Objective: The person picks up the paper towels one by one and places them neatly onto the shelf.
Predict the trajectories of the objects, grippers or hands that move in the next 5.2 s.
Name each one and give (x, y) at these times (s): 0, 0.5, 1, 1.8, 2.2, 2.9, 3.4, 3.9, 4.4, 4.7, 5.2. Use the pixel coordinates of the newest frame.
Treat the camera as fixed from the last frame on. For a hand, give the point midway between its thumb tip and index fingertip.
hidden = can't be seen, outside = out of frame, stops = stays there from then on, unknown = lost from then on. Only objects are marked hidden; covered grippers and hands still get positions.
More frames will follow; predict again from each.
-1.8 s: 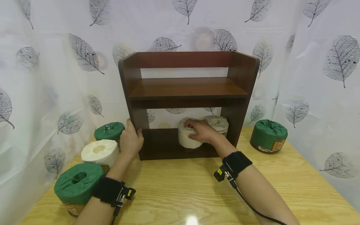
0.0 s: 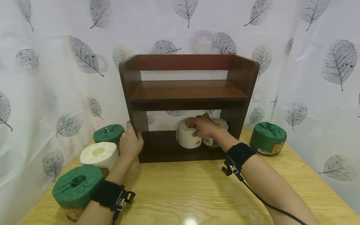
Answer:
right hand: (189, 130) (186, 128) (186, 132) (191, 133) (189, 132) (186, 132) (189, 129) (203, 132) (217, 129) (227, 123) (247, 111)

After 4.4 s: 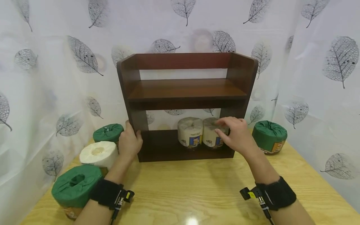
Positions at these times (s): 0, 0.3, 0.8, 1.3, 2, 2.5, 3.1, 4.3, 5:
white-wrapped paper roll: (100, 158) (100, 158) (100, 158) (100, 158) (100, 158) (100, 158) (103, 160) (110, 160) (116, 158)
left hand: (135, 126) (135, 126) (135, 126) (134, 126) (135, 129) (125, 133) (117, 148) (115, 148) (119, 147)
right hand: (216, 128) (226, 121) (246, 110) (242, 116) stops

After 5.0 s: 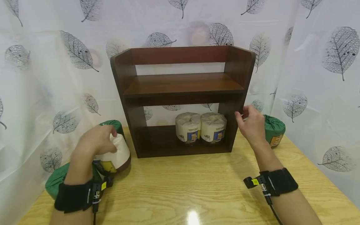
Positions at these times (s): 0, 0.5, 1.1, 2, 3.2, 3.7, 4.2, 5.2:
white-wrapped paper roll: (113, 155) (117, 155) (131, 158) (154, 154) (154, 146) (155, 144) (154, 139) (154, 137)
left hand: (116, 144) (118, 145) (133, 150) (155, 150) (156, 142) (158, 142) (158, 137) (155, 134)

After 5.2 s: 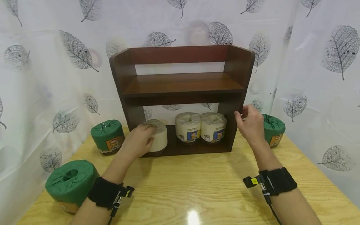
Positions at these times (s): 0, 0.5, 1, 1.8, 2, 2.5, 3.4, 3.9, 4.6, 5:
white-wrapped paper roll: (154, 137) (153, 137) (154, 136) (155, 134) (156, 133) (156, 132) stops
left hand: (154, 134) (150, 135) (150, 135) (151, 134) (152, 134) (154, 133) (153, 130) (155, 137) (160, 138) (155, 139)

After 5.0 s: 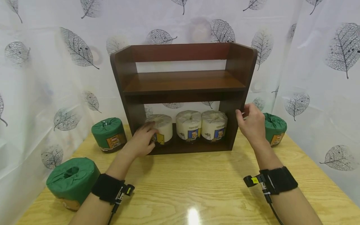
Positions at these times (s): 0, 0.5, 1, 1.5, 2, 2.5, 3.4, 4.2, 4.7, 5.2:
left hand: (155, 137) (157, 139) (161, 140) (160, 131) (145, 115) (127, 108) (130, 118) stops
right hand: (240, 110) (240, 110) (241, 110) (241, 110) (241, 110) (241, 110) (240, 110) (260, 104) (272, 107) (262, 121)

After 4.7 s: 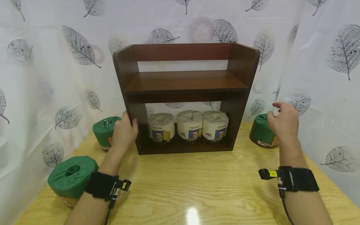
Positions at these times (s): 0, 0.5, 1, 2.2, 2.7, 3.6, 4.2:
green-wrapped paper roll: (266, 131) (266, 130) (266, 131) (260, 141) (253, 141) stops
right hand: (273, 108) (264, 121) (267, 126) (250, 130) (242, 133) (254, 139) (251, 140)

